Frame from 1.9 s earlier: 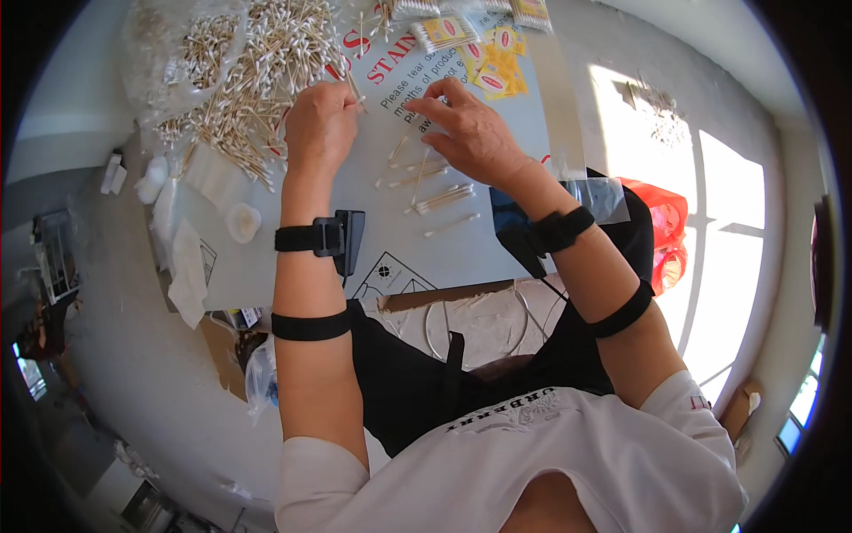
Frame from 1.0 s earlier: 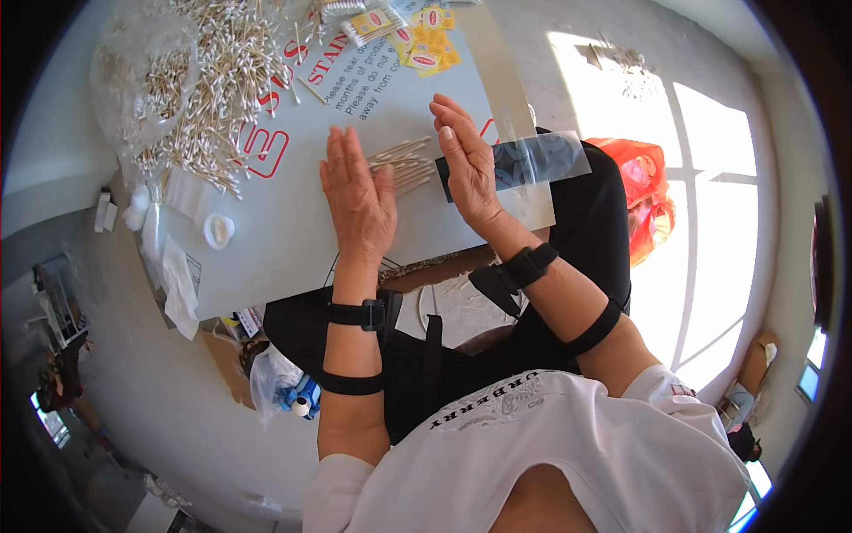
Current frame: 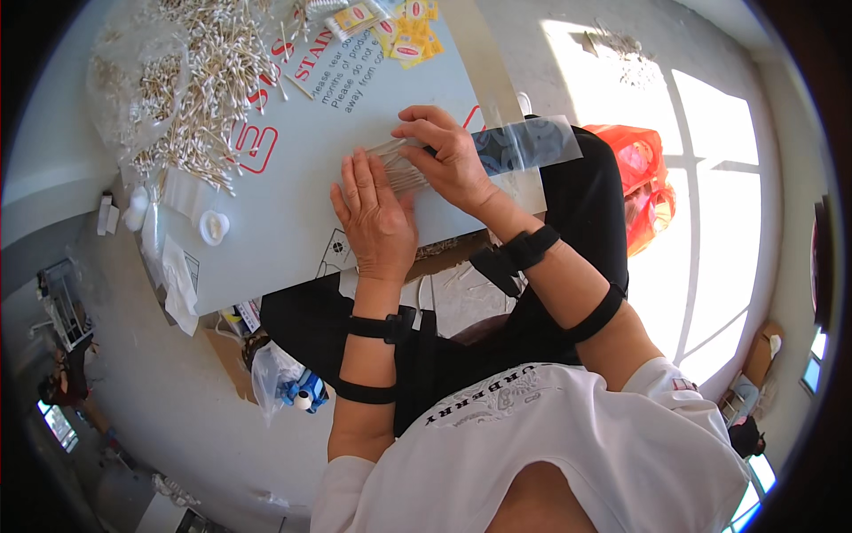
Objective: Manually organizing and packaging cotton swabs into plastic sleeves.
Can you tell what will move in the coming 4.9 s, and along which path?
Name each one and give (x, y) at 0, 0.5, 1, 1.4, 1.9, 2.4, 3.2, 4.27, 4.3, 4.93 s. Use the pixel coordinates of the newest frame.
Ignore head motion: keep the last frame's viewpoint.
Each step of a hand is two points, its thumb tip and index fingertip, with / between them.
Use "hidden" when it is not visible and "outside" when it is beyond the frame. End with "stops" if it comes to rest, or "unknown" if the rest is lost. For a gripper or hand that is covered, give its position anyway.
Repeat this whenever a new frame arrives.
bunch of cotton swabs: (397, 165) (401, 170) (400, 171) (399, 164) (401, 161) (410, 160) (424, 162) (434, 161) stops
left hand: (410, 198)/(373, 156) (429, 193)/(378, 151) (431, 188)/(376, 148) (431, 185)/(375, 142) (432, 182)/(386, 138) (384, 146)/(360, 116) (436, 188)/(398, 143) (449, 186)/(414, 135) (449, 186)/(414, 135) unknown
right hand: (407, 147)/(398, 131) (407, 157)/(401, 149) (405, 154)/(407, 148) (398, 149)/(413, 139) (400, 133)/(397, 124) (426, 134)/(414, 116) (442, 145)/(445, 142) (446, 131)/(432, 108) (447, 131)/(435, 108) (464, 176)/(463, 168)

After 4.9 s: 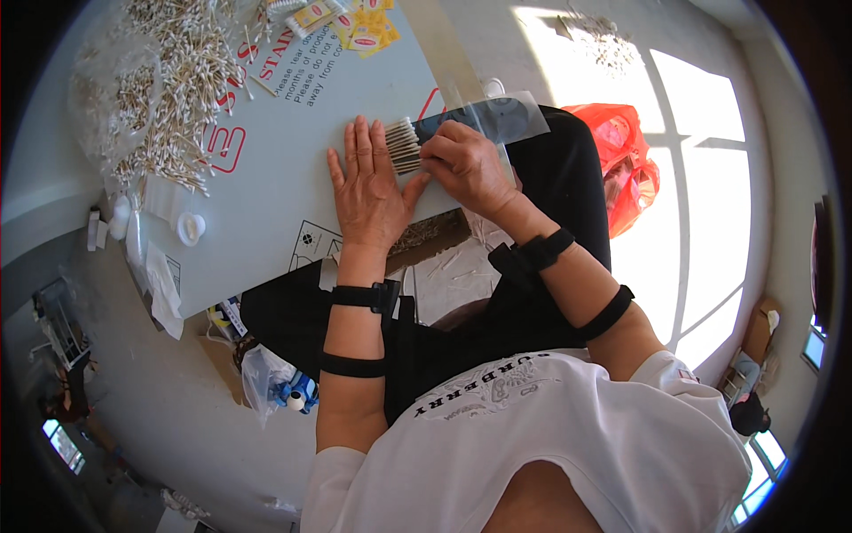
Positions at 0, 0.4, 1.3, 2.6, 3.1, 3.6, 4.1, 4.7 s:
bunch of cotton swabs: (395, 148) (396, 148) (400, 147) (430, 141) (431, 140) (437, 131) (450, 140) (446, 140)
right hand: (430, 160)/(428, 152) (427, 155)/(425, 146) (420, 145)/(415, 127) (448, 137)/(442, 102) (476, 116)/(479, 105) (468, 131)/(473, 128) (476, 127)/(478, 125) (463, 155)/(453, 129)

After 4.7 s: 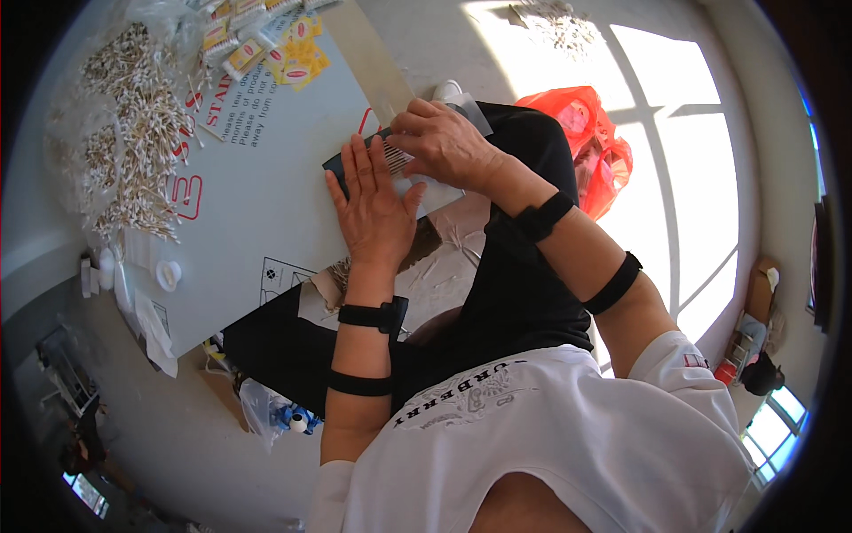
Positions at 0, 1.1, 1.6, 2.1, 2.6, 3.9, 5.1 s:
left hand: (418, 185)/(373, 139) (417, 175)/(381, 130) (413, 176)/(378, 130) (411, 177)/(374, 133) (414, 175)/(374, 131) (415, 166)/(378, 125) (424, 168)/(386, 124)
right hand: (410, 169)/(395, 146) (416, 138)/(422, 130) (422, 158)/(398, 124) (411, 146)/(406, 134) (402, 145)/(406, 145) (414, 139)/(424, 137) (414, 135)/(428, 135)

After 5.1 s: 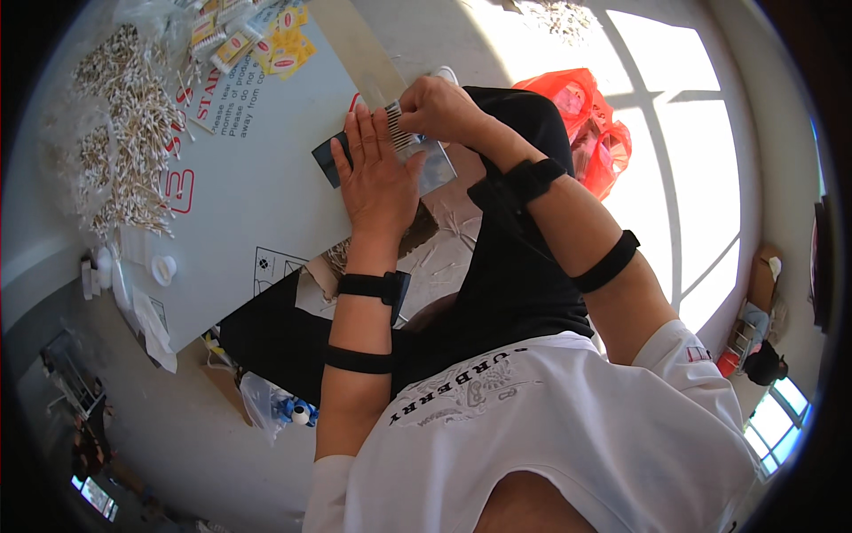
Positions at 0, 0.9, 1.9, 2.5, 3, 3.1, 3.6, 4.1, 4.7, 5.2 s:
left hand: (417, 153)/(376, 109) (359, 127)/(347, 109) (362, 121)/(364, 119) (410, 171)/(373, 115) (415, 142)/(361, 103) (410, 129)/(352, 96) (415, 143)/(372, 102) (412, 161)/(391, 112) (371, 139)/(370, 134) (384, 129)/(384, 125)
right hand: (406, 120)/(420, 119) (430, 98)/(452, 87) (417, 105)/(418, 107) (417, 106)/(416, 106) (414, 106)/(416, 108) (413, 112)/(416, 113) (421, 121)/(423, 116) stops

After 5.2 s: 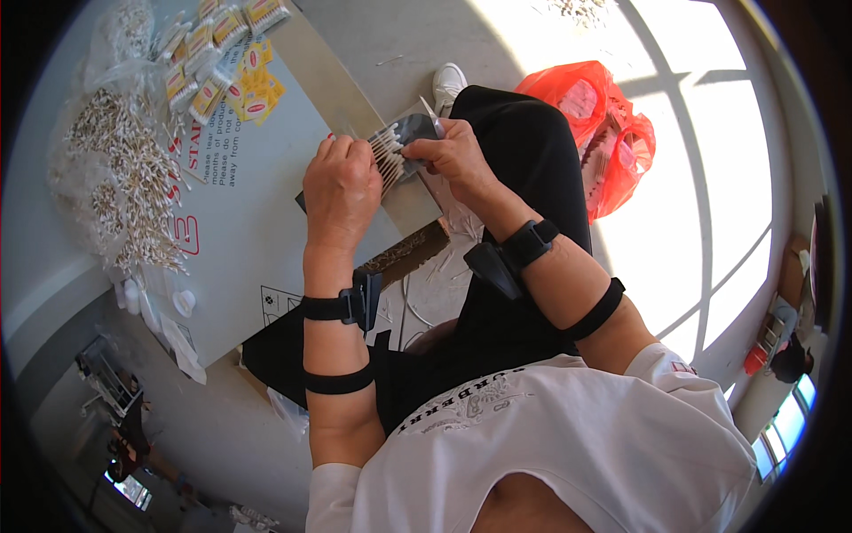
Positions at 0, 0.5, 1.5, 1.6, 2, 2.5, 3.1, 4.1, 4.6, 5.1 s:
bunch of cotton swabs: (382, 160) (382, 160) (383, 164) (384, 163) (377, 166) (377, 167) (371, 172) (367, 177) (372, 174) (371, 171)
clear plastic sleeve: (417, 128) (417, 129) (415, 131) (416, 131) (415, 129) (410, 131) (446, 119) (451, 121) stops
left hand: (368, 161)/(365, 159) (365, 161)/(363, 160) (365, 157)/(362, 155) (365, 160)/(362, 158) (348, 177)/(342, 172) (343, 173)/(345, 169) (338, 178)/(347, 170) (338, 167)/(344, 149) (352, 196)/(348, 189) (359, 179)/(357, 172)
right hand: (401, 146)/(402, 144) (401, 145)/(403, 143) (401, 146)/(400, 143) (401, 147)/(400, 144) (403, 142)/(403, 139) (419, 162)/(385, 131) (369, 163)/(362, 161) (369, 154)/(365, 143) (388, 161)/(390, 159) (390, 168)/(395, 166)

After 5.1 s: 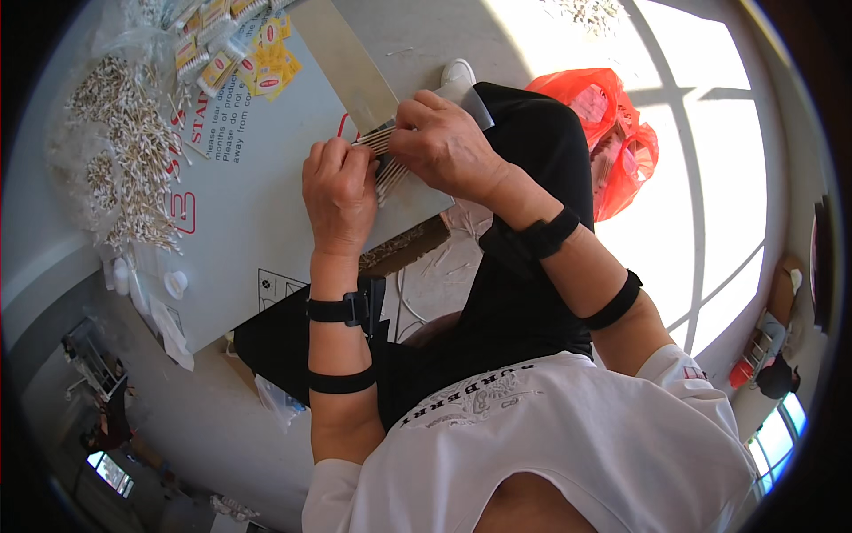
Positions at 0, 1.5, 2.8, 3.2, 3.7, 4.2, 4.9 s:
bunch of cotton swabs: (383, 156) (391, 156) (385, 156) (390, 155) (390, 151) (398, 148) (403, 142)
clear plastic sleeve: (470, 108) (463, 106) (467, 106) (472, 105) (437, 120) stops
single cotton swab: hidden (188, 154) (374, 132) hidden hidden hidden hidden
left hand: (369, 164)/(368, 156) (190, 161)/(190, 165) (364, 154)/(359, 135) (387, 181)/(355, 142) (346, 160)/(308, 136) (352, 154)/(318, 128) (431, 177)/(380, 128)
right hand: (402, 155)/(408, 153) (414, 155)/(417, 150) (409, 156)/(403, 140) (417, 175)/(389, 120) (415, 141)/(415, 94) (431, 106)/(428, 116) (424, 116)/(423, 126)

